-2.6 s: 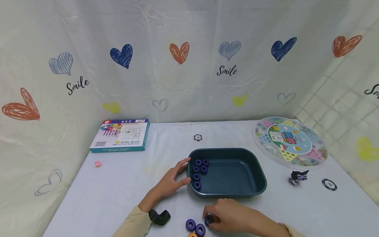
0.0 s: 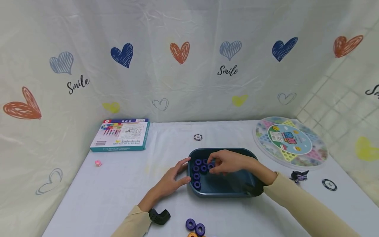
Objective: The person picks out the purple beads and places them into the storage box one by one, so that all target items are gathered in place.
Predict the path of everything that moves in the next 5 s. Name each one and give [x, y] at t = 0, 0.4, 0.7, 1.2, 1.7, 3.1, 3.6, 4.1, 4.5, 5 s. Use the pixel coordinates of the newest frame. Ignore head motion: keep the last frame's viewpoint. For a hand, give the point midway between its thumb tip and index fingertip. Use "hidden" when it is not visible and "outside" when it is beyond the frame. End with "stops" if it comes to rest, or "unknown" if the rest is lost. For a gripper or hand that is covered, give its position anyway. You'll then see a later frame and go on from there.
purple ring bead: [211, 166] [212, 173] [210, 176] [205, 176] stops
purple ring bead: hidden hidden hidden hidden [214, 236] outside [217, 223] [228, 221] [230, 212] [223, 183]
right hand: [214, 170] [215, 175] [216, 177] [215, 178] [216, 177] outside [219, 228] [232, 226] [235, 215] [227, 186]

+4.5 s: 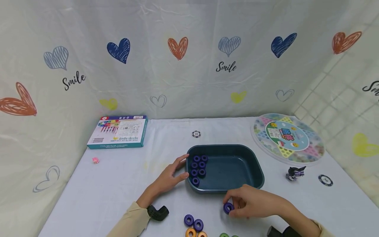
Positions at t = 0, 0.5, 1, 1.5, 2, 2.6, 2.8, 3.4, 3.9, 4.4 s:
purple ring bead: [229, 208] [221, 180] [217, 163] [214, 159] stops
right hand: [233, 212] [225, 183] [221, 165] [217, 161] [220, 162] [223, 161] [222, 160] [208, 194] [201, 228] [204, 224]

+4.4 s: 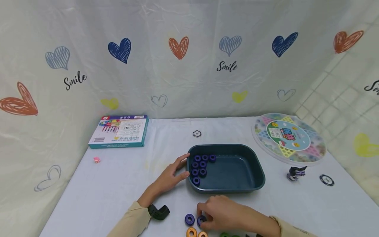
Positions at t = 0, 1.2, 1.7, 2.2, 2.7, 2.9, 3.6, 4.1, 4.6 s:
purple ring bead: [202, 221] [234, 216] [236, 216] [236, 211] [227, 181] [224, 173] [214, 160] [211, 166] [210, 165]
right hand: [204, 224] [239, 221] [242, 220] [242, 215] [232, 185] [229, 175] [218, 163] [215, 167] [217, 166]

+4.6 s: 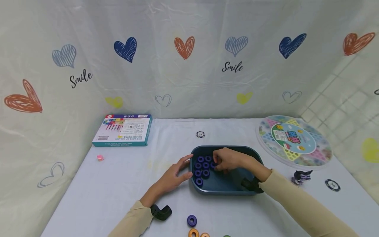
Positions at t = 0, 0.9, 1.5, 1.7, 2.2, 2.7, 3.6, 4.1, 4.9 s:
purple ring bead: [192, 221] [192, 221] [192, 221] [192, 221] [196, 221] [212, 219] [239, 221] [242, 217] [228, 159]
right hand: [221, 167] [217, 177] [198, 215] [195, 222] [201, 224] [218, 223] [245, 225] [247, 220] [232, 162]

